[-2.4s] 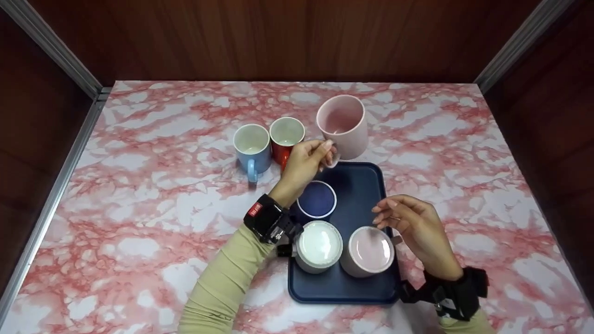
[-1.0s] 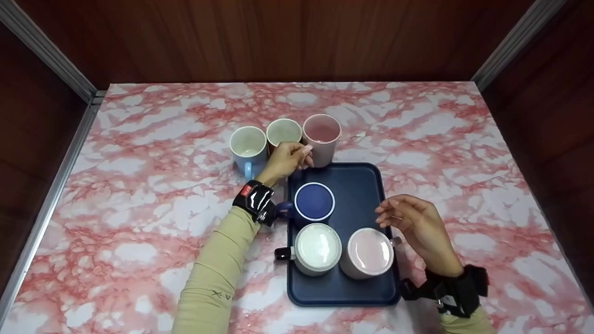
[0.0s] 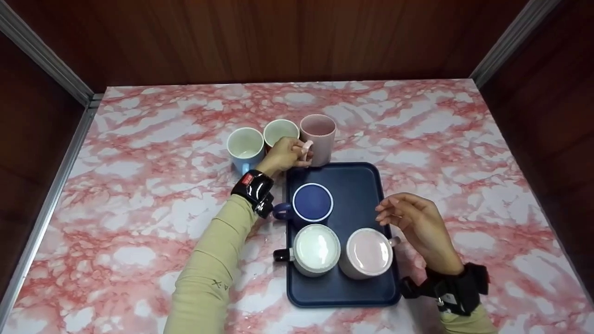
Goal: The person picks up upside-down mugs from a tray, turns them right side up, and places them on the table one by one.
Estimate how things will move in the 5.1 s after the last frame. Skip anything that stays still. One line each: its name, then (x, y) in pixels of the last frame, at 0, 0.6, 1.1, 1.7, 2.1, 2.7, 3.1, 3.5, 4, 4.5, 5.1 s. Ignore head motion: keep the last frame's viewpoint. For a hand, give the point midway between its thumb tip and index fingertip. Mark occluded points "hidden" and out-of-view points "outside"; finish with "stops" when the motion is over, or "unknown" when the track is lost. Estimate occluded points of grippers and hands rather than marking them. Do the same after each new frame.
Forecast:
left hand: (313, 149) (313, 148) (315, 157) (313, 161) (301, 176) (296, 203) (294, 206) stops
right hand: (390, 198) (392, 196) (392, 198) (394, 199) (399, 199) (403, 201) (402, 202) (403, 201) (405, 201) (407, 203) (406, 207)

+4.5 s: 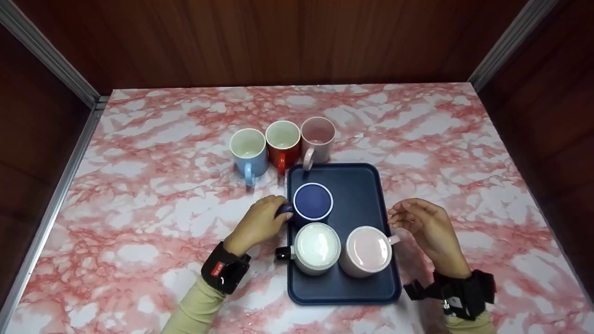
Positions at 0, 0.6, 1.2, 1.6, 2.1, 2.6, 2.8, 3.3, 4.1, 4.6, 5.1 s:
navy blue mug: (313, 204) (313, 204) (313, 204) (314, 204) (317, 199) (319, 178) (327, 174) (345, 166) (355, 165) (372, 146) (369, 141)
left hand: (295, 208) (292, 208) (294, 206) (298, 210) (303, 202) (304, 186) (309, 184) (324, 182) (342, 191) (313, 183) (295, 194)
right hand: (406, 203) (405, 206) (403, 206) (400, 205) (390, 205) (361, 215) (348, 216) (343, 201) (364, 199) (385, 179) (383, 165)

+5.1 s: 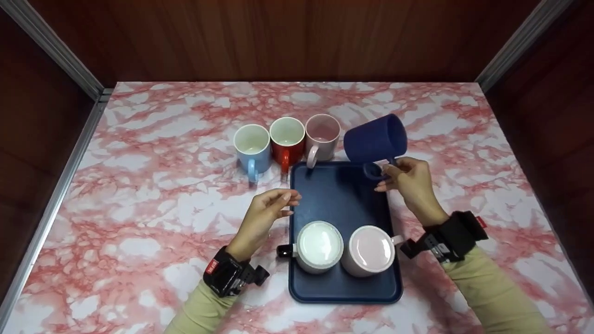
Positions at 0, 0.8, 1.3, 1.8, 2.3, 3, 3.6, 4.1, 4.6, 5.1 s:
navy blue mug: (375, 140) (361, 136) (357, 136) stops
left hand: (299, 191) (285, 202) (287, 205) (289, 207) (295, 213) (292, 209) (287, 211) (290, 208) (291, 210) (294, 215)
right hand: (388, 164) (378, 152) (376, 149) (369, 149) (367, 153) (378, 164) (395, 222) (393, 237) (395, 240) (398, 238)

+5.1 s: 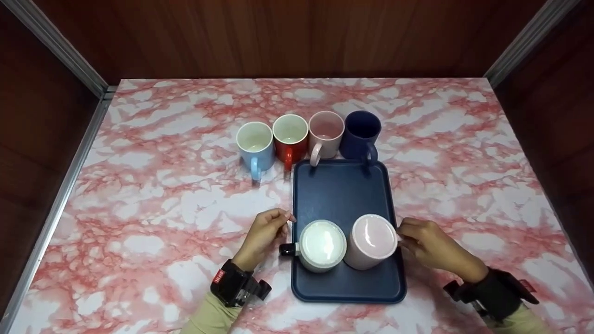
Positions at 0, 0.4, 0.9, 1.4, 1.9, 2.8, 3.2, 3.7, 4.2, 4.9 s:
pink mug: (371, 242) (372, 239) (376, 224) (378, 222) (378, 211) (364, 186) (363, 182) (366, 177) (363, 175) (357, 183)
left hand: (297, 214) (300, 213) (296, 211) (296, 212) (294, 208) (361, 231) (361, 222) (361, 217) (365, 220) (371, 211)
right hand: (403, 238) (403, 237) (408, 232) (409, 231) (406, 227) (380, 218) (376, 215) (375, 210) (375, 209) (384, 199)

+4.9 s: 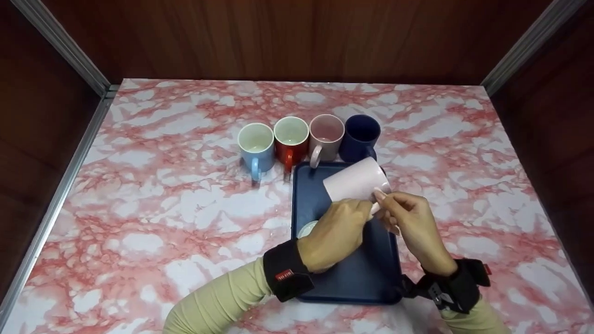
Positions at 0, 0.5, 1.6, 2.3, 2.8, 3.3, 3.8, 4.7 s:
pink mug: (357, 185) (371, 204) (403, 169) (406, 161) (413, 163) (413, 161) (412, 153) (404, 141)
left hand: (370, 212) (370, 200) (411, 163) (422, 152) (429, 157) (430, 168) (430, 180) (419, 181)
right hand: (382, 200) (409, 194) (435, 205) (444, 206) stops

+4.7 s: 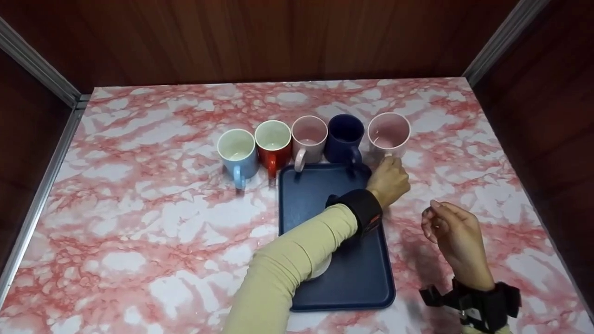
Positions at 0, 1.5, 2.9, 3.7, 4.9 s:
white mug with black handle: (316, 261) (316, 261) (316, 261) (316, 261) (312, 250)
left hand: (405, 179) (392, 169) (307, 191) (281, 258) (298, 261)
right hand: (434, 204) (431, 202) (395, 213) (365, 232) (362, 256)

